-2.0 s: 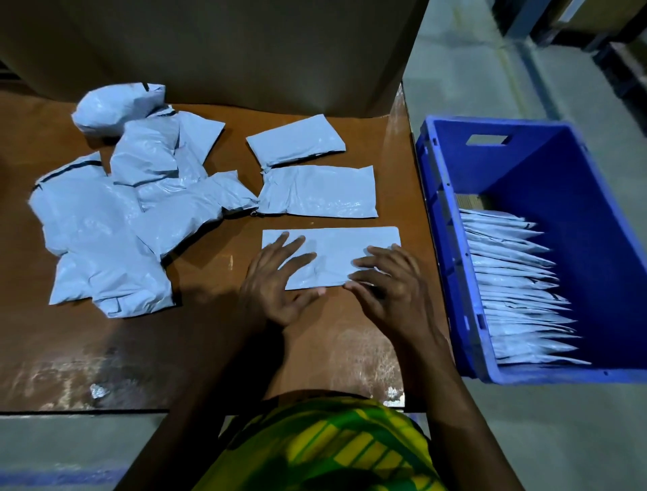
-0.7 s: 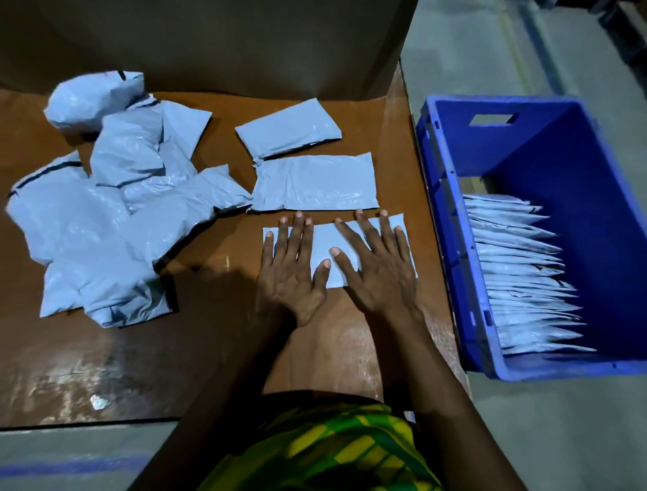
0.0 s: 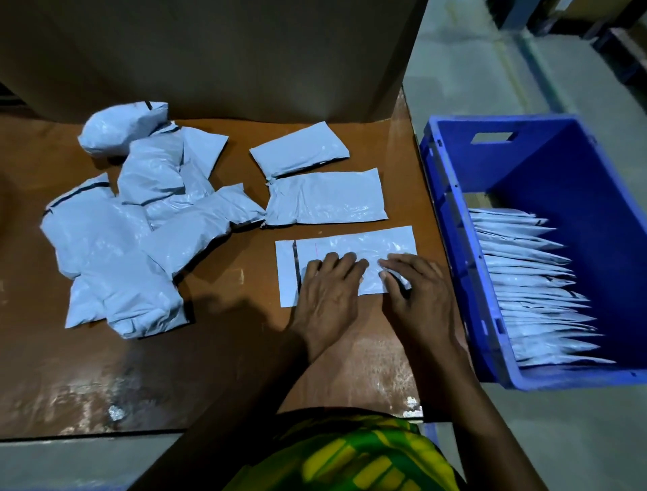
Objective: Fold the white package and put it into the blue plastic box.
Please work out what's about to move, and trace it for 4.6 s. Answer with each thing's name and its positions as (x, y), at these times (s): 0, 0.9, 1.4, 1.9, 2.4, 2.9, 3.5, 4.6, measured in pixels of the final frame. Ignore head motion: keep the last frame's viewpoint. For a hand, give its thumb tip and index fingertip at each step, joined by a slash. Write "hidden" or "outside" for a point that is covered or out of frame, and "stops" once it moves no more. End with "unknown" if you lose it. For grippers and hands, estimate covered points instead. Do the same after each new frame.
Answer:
flat white plastic package: (347, 264) (344, 265) (350, 266) (350, 267) (349, 267) (350, 270) (349, 268) (365, 233)
left hand: (352, 283)/(363, 262) (321, 288)/(329, 261) (297, 283)/(297, 260) (298, 290)/(303, 280) (284, 304)/(298, 291) (348, 270)/(337, 233) (350, 275)/(342, 237) (316, 240)/(316, 233)
right hand: (388, 274)/(385, 262) (367, 253)/(365, 242) (332, 271)/(329, 259) (342, 285)/(339, 279) (299, 267)/(291, 258) (361, 255)/(357, 229) (355, 263)/(359, 230) (423, 225)/(419, 220)

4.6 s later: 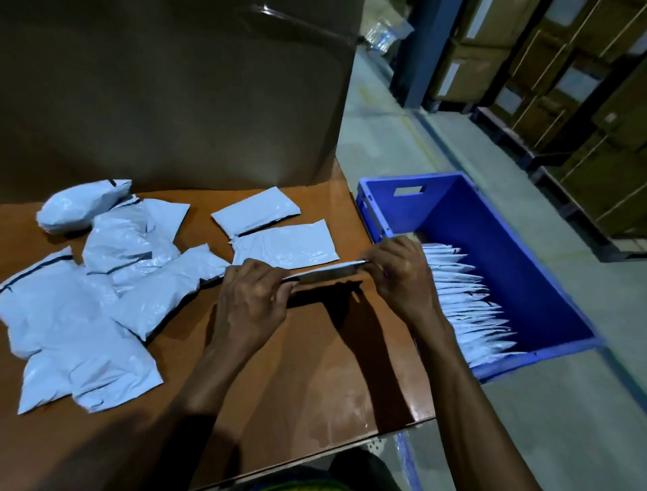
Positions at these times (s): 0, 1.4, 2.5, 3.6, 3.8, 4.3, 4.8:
flat white plastic package: (326, 271) (416, 242) (417, 245) hidden hidden hidden hidden
flat white plastic package: (285, 246) (285, 246) (285, 246) (285, 246) (285, 246) (283, 245) (299, 244)
left hand: (287, 282)/(285, 277) (403, 249)/(400, 244) (404, 249)/(406, 241) (421, 243)/(424, 215) (380, 246)/(386, 223) (276, 276)/(276, 248) (282, 265)/(289, 258)
right hand: (369, 260)/(365, 256) (437, 246)/(433, 241) (429, 247)/(421, 239) (440, 237)/(436, 227) (423, 236)/(417, 226) (308, 253)/(302, 245) (328, 264)/(325, 255)

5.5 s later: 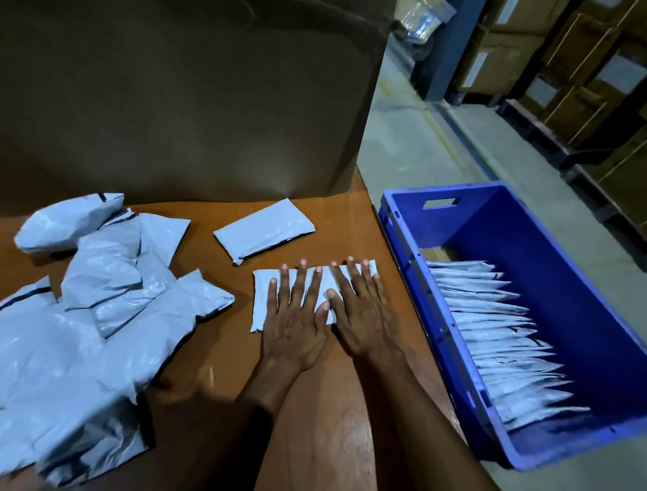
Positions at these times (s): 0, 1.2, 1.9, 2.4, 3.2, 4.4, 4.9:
left hand: (323, 301)/(314, 268) (319, 314)/(309, 277) (263, 358)/(278, 327) (266, 369)/(280, 329) (310, 299)/(298, 272) (291, 313)/(288, 288) (296, 334)/(296, 333)
right hand: (337, 292)/(341, 262) (331, 297)/(341, 266) (291, 296)/(281, 284) (271, 294)/(265, 280) (321, 294)/(326, 266) (341, 319)/(347, 297) (357, 320)/(355, 326)

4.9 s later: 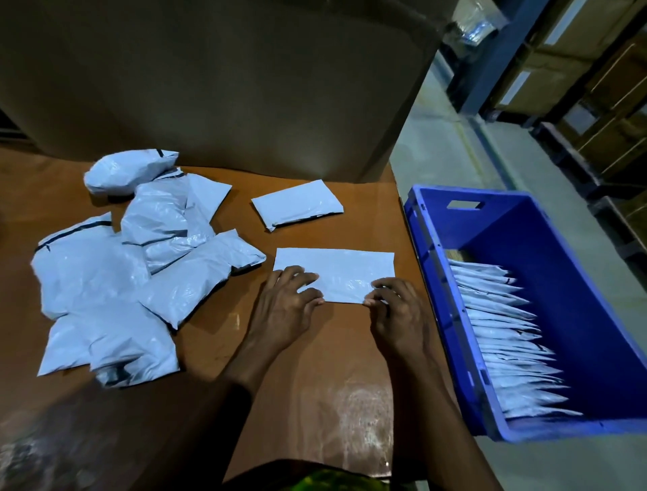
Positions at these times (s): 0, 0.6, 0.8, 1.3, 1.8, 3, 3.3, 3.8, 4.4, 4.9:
flat white plastic package: (335, 275) (338, 286) (320, 291) stops
left hand: (317, 299)/(316, 299) (305, 247)/(307, 251) (310, 265)/(312, 258) (330, 302)/(320, 268) (312, 303)/(308, 280) (320, 324)/(333, 305) (318, 323)/(335, 305) (324, 321)/(340, 296) (340, 310)/(344, 294) (335, 291)/(332, 273)
right hand: (375, 295)/(372, 301) (380, 256)/(379, 246) (358, 277)/(359, 262) (342, 291)/(343, 266) (343, 287)/(345, 267) (341, 279)/(336, 276) (370, 276)/(363, 270) (365, 315)/(360, 301) (375, 280)/(369, 280) (353, 287)/(349, 274)

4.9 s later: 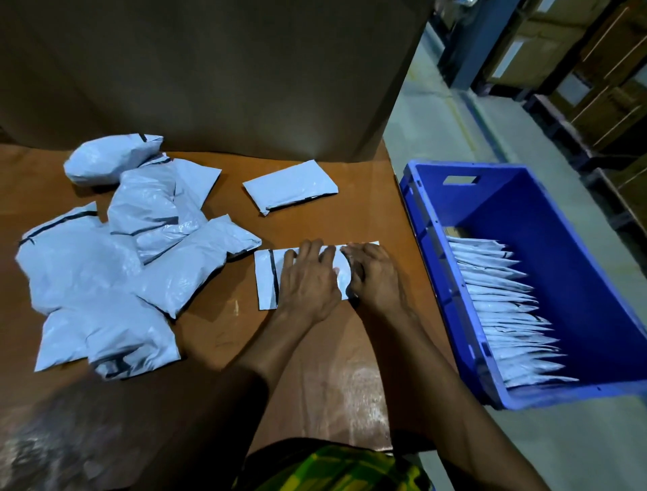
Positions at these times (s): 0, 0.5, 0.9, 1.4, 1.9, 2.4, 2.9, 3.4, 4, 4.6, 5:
flat white plastic package: (319, 274) (321, 273) (322, 273) (323, 274) (321, 273) (321, 270) (323, 271) (322, 272) (323, 272) (344, 279) (335, 278)
left hand: (333, 271)/(328, 254) (313, 287)/(316, 274) (301, 296)/(304, 284) (270, 315)/(289, 299) (270, 316)/(289, 302) (306, 276)/(291, 242) (310, 276)/(300, 246) (309, 277)/(299, 250) (315, 305)/(308, 288) (315, 255)/(313, 238) (338, 280)/(328, 248)
right hand: (351, 266)/(346, 254) (350, 282)/(345, 269) (340, 293)/(330, 281) (301, 281)/(291, 270) (271, 278)/(257, 270) (326, 267)/(322, 242) (322, 270)/(322, 245) (321, 271)/(320, 245) (363, 287)/(361, 285) (365, 246)/(367, 242) (350, 273)/(345, 250)

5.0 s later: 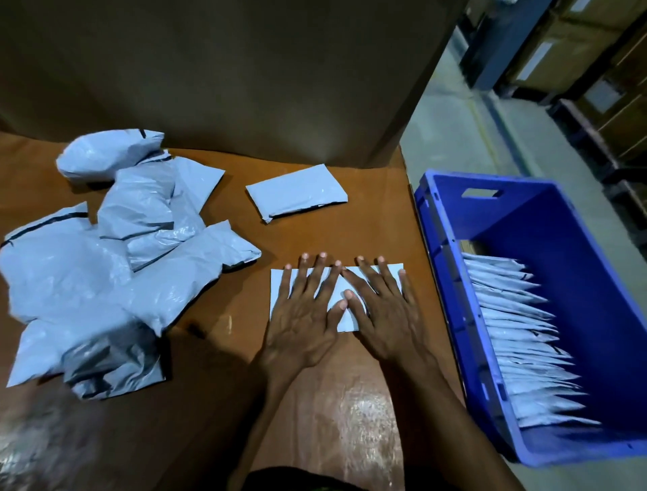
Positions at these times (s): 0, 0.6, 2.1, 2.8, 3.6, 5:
flat white plastic package: (339, 298) (350, 299) (507, 220) (470, 248) (470, 254) hidden
left hand: (341, 300)/(333, 263) (343, 296)/(330, 249) (477, 211)/(489, 205) (445, 245)/(446, 239) (460, 251)/(449, 255) (303, 244)/(303, 223)
right hand: (355, 294)/(352, 267) (357, 307)/(369, 252) (532, 226)/(525, 214) (492, 254)/(493, 244) (484, 242)/(479, 255) (329, 235)/(324, 225)

